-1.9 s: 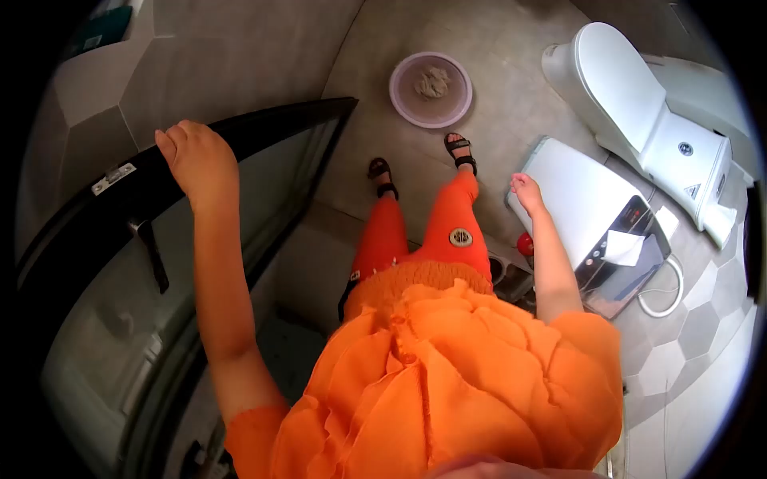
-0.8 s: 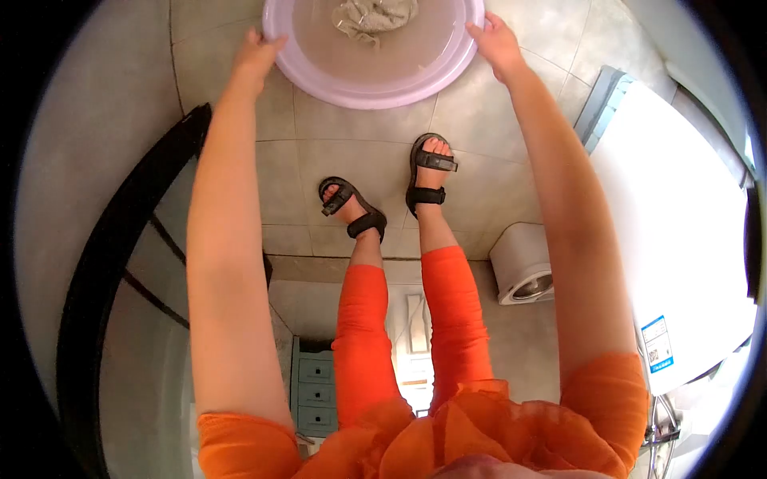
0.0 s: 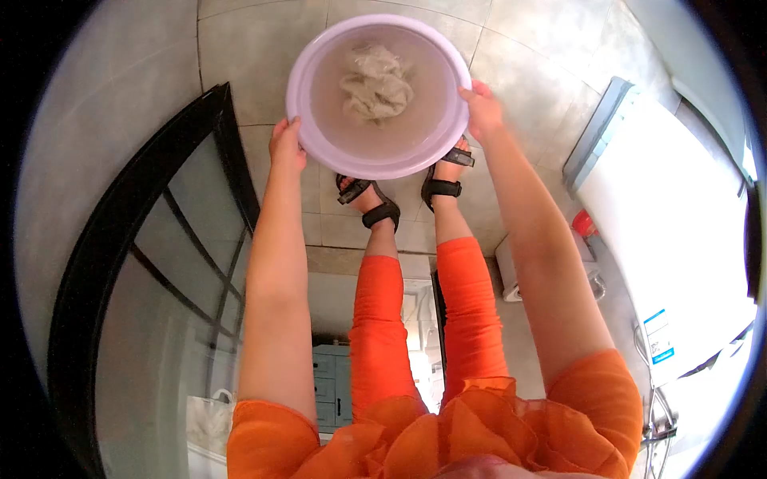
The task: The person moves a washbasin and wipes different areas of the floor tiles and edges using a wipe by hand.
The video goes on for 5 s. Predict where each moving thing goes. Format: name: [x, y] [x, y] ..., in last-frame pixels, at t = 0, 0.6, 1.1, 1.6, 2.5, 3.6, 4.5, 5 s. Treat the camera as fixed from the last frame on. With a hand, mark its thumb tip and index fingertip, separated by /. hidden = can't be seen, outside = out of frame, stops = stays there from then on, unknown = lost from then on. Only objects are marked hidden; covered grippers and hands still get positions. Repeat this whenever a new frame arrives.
lilac plastic washbasin: [379, 97] [374, 113] [374, 113] [374, 113] [370, 147] [358, 321] [323, 240] [322, 232]
white wipe: hidden hidden hidden [378, 319] [301, 221] [305, 371] [299, 291] [290, 281]
wet beige rag: [376, 84] [366, 95] [366, 95] [366, 95] [366, 129] [357, 313] [317, 240] [312, 237]
left hand: [297, 118]/[292, 116] [333, 203]/[327, 192] [376, 274]/[373, 252] [380, 302]/[381, 273] [302, 185]/[292, 181] [311, 350]/[300, 344] [297, 273]/[289, 268] [297, 279]/[287, 272]
right hand: [458, 89]/[460, 80] [696, 317]/[710, 305] [722, 374]/[721, 372] [394, 319]/[399, 307] [453, 141]/[452, 132] [422, 325]/[422, 313] [354, 236]/[358, 228] [329, 261]/[320, 254]

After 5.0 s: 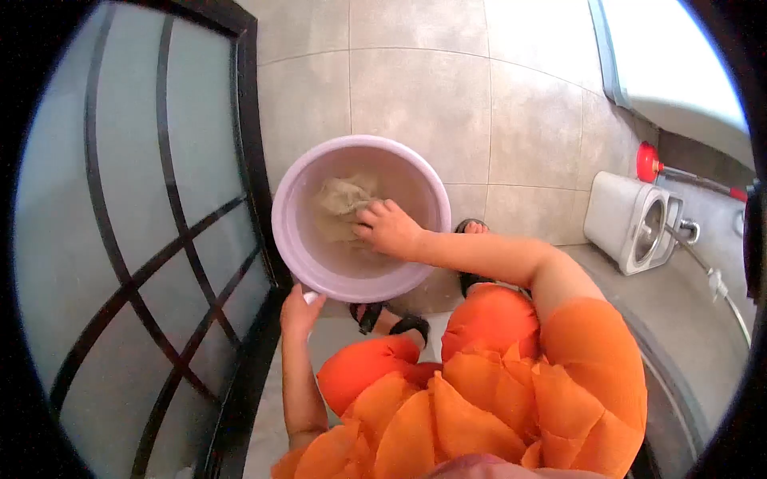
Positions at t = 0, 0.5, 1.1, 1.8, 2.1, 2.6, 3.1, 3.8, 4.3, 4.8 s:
white wipe: [310, 297] [336, 252] [487, 143] [500, 124] [489, 52] [527, 77] [511, 140] [459, 169] [531, 191] [540, 212]
left hand: [323, 295]/[306, 286] [327, 228]/[310, 206] [423, 181]/[412, 157] [404, 243]/[403, 216] [398, 247]/[392, 225] [407, 239]/[403, 219] [405, 240]/[401, 221] [420, 241]/[418, 222] [412, 240]/[410, 222] [415, 238]/[414, 221]
right hand: [377, 242]/[362, 230] [343, 254]/[347, 252] [513, 152]/[508, 150] [476, 144]/[494, 119] [473, 64]/[484, 45] [530, 82]/[530, 76] [514, 156]/[511, 143] [466, 185]/[461, 173] [528, 202]/[535, 189] [544, 218]/[551, 212]

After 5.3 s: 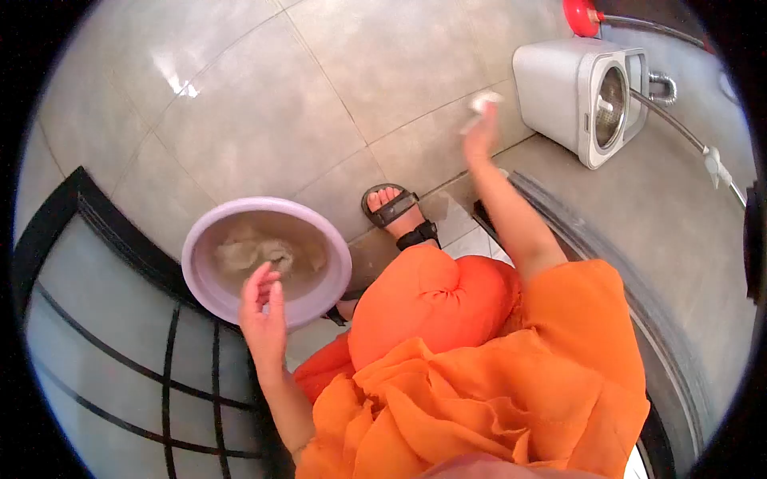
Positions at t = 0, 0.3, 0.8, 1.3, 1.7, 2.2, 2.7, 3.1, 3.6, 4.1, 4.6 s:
white wipe: [483, 105] [458, 156] [502, 141] [507, 138] [494, 138] [478, 141] [489, 135] [495, 136] [496, 139] [489, 140] [451, 159]
left hand: [276, 284]/[267, 264] [290, 288]/[283, 266] [282, 291]/[275, 270] [288, 287]/[280, 265] [285, 287]/[277, 266] [291, 295]/[282, 272] [295, 303]/[284, 278] [293, 305]/[282, 280] [296, 305]/[283, 278] [295, 312]/[282, 284] [301, 318]/[290, 290]
right hand: [477, 115]/[480, 104] [452, 164]/[469, 149] [481, 143]/[494, 141] [493, 133]/[500, 134] [488, 136]/[496, 135] [464, 143]/[483, 139] [474, 140]/[490, 133] [468, 139]/[478, 138] [482, 134]/[490, 142] [479, 141]/[487, 149] [441, 167]/[459, 153]

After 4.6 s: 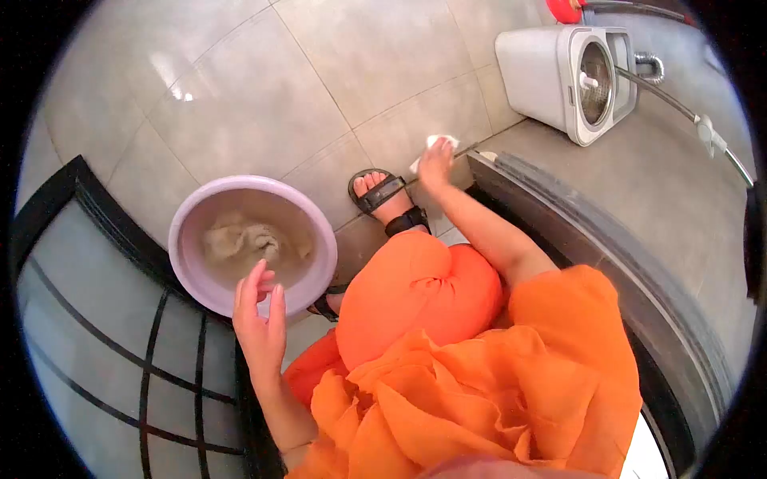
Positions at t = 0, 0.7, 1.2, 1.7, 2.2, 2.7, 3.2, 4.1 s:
white wipe: [437, 146] [461, 91] [392, 36] [359, 110] [357, 52] outside [187, 164] [216, 278]
left hand: [275, 293]/[263, 263] [270, 292]/[254, 266] [268, 304]/[250, 278] [267, 301]/[250, 276] [265, 291]/[250, 268] [252, 311]/[237, 296] [261, 322]/[246, 312] [205, 340]/[186, 332]
right hand: [428, 154]/[445, 140] [440, 99]/[460, 88] [391, 36]/[394, 32] [364, 108]/[355, 98] [364, 52]/[364, 40] outside [197, 159]/[184, 167] [211, 284]/[214, 276]

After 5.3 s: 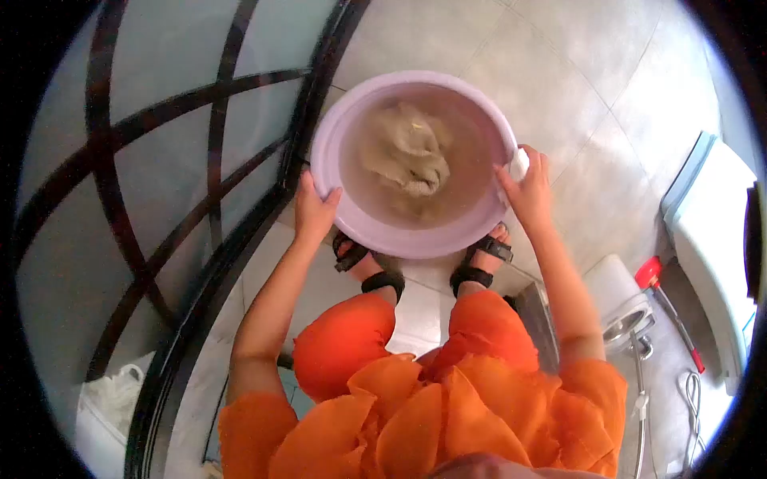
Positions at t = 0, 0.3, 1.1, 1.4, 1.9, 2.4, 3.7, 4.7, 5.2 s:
lilac plastic washbasin: [415, 164] [418, 166] [418, 380] [403, 420] [358, 415] [312, 361] [292, 331] stops
white wipe: [516, 165] [516, 159] [530, 386] [503, 423] [415, 418] [341, 357] [366, 340] [528, 273] [475, 252]
wet beige rag: [407, 150] [412, 151] [418, 354] [398, 399] [353, 401] [308, 350] [289, 323] stops
left hand: [337, 189]/[308, 166] [338, 188]/[322, 178] [320, 382]/[301, 369] [330, 423]/[312, 413] [316, 415]/[308, 408] [286, 369]/[281, 361] [362, 339]/[359, 330] [342, 355]/[342, 346] [344, 399]/[344, 392]
right hand: [505, 165]/[521, 151] [503, 163]/[510, 154] [518, 389]/[528, 380] [488, 429]/[498, 419] [407, 425]/[419, 413] [334, 362]/[342, 349] [367, 347]/[364, 330] [509, 262]/[531, 268] [447, 259]/[474, 250]

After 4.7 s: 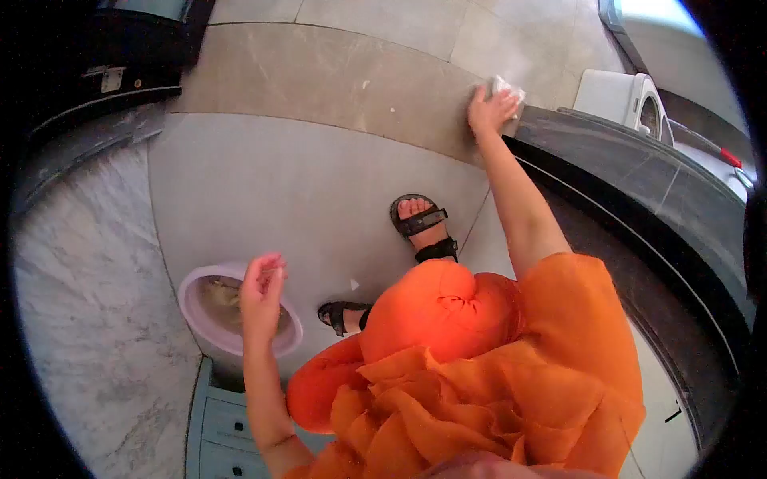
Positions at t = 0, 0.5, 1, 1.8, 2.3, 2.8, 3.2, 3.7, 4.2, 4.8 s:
white wipe: [508, 95] [424, 58] [495, 70] [525, 74] [422, 15] [437, 37] [202, 37] [193, 65] [184, 74] [191, 76]
left hand: [278, 269]/[276, 255] [283, 336]/[279, 316] [272, 330]/[266, 315] [254, 303]/[253, 290] [249, 284]/[247, 271] [249, 339]/[246, 328] [247, 350]/[239, 340] [252, 361]/[241, 349] [258, 373]/[246, 360] [266, 374]/[253, 363]
right hand: [478, 88]/[508, 91] [395, 84]/[422, 59] [471, 60]/[498, 74] [501, 56]/[529, 79] [376, 24]/[422, 10] [415, 55]/[436, 34] [202, 75]/[200, 40] [199, 104]/[192, 66] [187, 92]/[186, 68] [199, 81]/[195, 71]

